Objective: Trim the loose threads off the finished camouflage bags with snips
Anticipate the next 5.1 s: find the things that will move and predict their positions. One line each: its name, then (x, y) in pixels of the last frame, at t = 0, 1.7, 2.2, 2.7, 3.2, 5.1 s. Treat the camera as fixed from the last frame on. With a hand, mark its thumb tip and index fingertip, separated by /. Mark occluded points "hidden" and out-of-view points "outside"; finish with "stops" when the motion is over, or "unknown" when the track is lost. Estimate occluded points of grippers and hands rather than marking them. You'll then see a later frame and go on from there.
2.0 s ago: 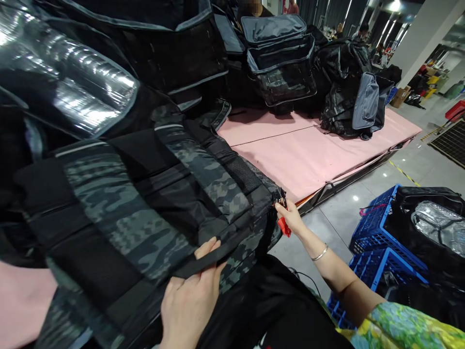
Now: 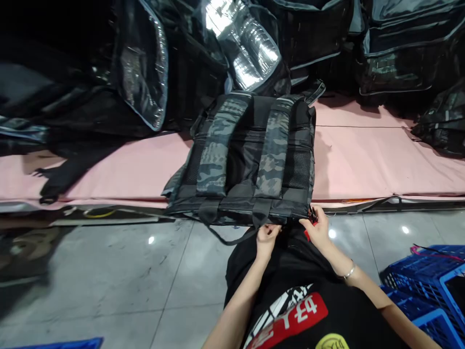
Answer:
black and camouflage backpack: (247, 165) (250, 168) (254, 158) (255, 164) (251, 167) (251, 169)
red-handled thread snips: (310, 223) (326, 211) (316, 203) (332, 214) (283, 217) hidden
right hand: (302, 217)/(308, 215) (318, 203)/(322, 201) (309, 200)/(308, 195) (323, 201)/(319, 199) (280, 220)/(275, 212) (247, 224)/(248, 220)

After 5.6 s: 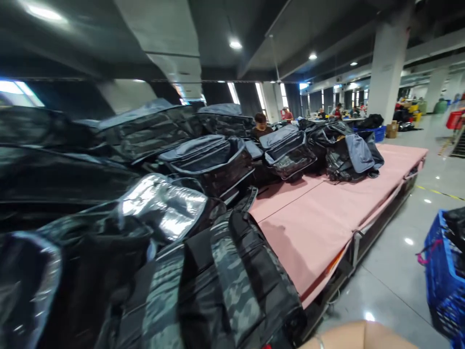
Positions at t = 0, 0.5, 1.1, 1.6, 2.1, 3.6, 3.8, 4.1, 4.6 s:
black and camouflage backpack: (206, 334) (208, 334) (209, 320) (207, 325) (207, 324) (210, 320) (210, 317) (210, 324) (211, 320)
red-handled thread snips: hidden outside outside outside (306, 336) outside outside outside outside

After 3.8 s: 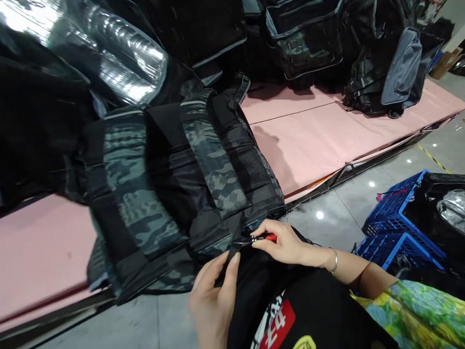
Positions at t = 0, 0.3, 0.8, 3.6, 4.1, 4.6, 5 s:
black and camouflage backpack: (180, 192) (181, 198) (182, 194) (158, 200) (155, 201) stops
red-handled thread snips: (259, 238) (249, 245) (252, 251) (275, 174) (268, 230) (257, 226) (251, 226)
left hand: (237, 259)/(230, 253) (234, 262)/(240, 271) (232, 261)/(226, 256) (228, 245)/(227, 223) (239, 236)/(237, 225) (225, 249)/(220, 238) (231, 249)/(224, 240)
right hand: (252, 245)/(253, 241) (232, 257)/(250, 255) (237, 249)/(240, 245) (270, 179)/(273, 171) (243, 245)/(253, 230) (257, 230)/(251, 221) (254, 229)/(247, 225)

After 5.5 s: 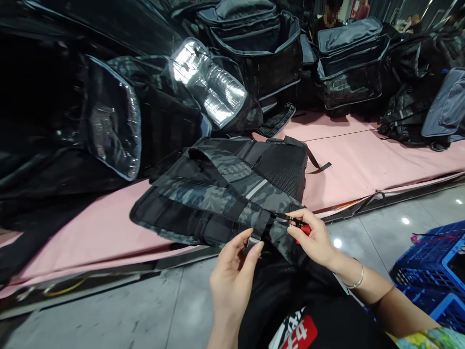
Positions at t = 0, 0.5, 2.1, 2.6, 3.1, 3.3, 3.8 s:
red-handled thread snips: (294, 223) (287, 234) (320, 202) (293, 228) (292, 227) (286, 221) (298, 223)
left hand: (258, 243)/(250, 231) (252, 243)/(257, 236) (285, 219)/(290, 212) (250, 249)/(260, 238) unknown
right hand: (289, 229)/(286, 218) (284, 238)/(279, 229) (311, 191)/(303, 196) (274, 226)/(273, 228) (270, 227)/(283, 225) (267, 235)/(285, 231) (278, 213)/(286, 219)

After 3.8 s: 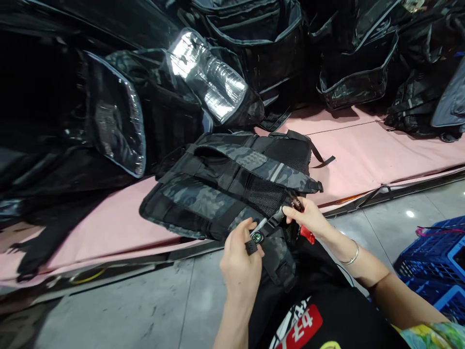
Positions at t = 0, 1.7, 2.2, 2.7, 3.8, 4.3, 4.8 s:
black and camouflage backpack: (232, 189) (232, 192) (230, 196) (229, 198) (226, 194) stops
red-handled thread snips: (302, 219) (300, 239) (297, 241) (302, 237) (293, 257) (291, 258) (293, 254)
left hand: (252, 238)/(252, 221) (248, 261)/(244, 239) (109, 325)/(112, 332) (151, 324)/(180, 313) (265, 273)/(267, 262) (268, 275)/(266, 265) (283, 275)/(290, 289)
right hand: (282, 209)/(289, 215) (289, 239)/(284, 225) (284, 245)/(280, 226) (291, 244)/(289, 220) (289, 265)/(289, 253) (284, 271)/(285, 258) (281, 270)/(286, 259)

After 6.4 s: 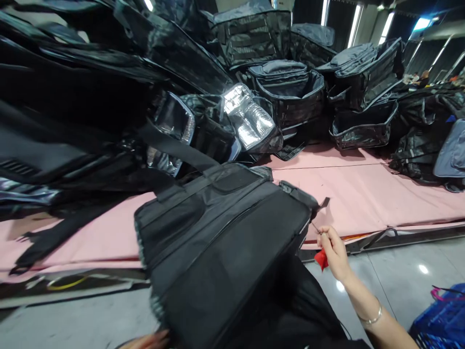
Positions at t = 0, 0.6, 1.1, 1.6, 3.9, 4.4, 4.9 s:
black and camouflage backpack: (225, 247) (192, 259) (206, 242) (216, 231) (196, 262) (190, 266) (189, 264)
red-handled thread snips: (320, 247) (301, 262) (306, 253) (296, 232) (307, 234) (283, 283) (284, 279)
right hand: (323, 235)/(317, 234) (290, 258)/(293, 252) (303, 244)/(301, 244) (294, 237)/(294, 234) (296, 238)/(299, 235) (283, 291)/(277, 278) (284, 282)/(279, 279)

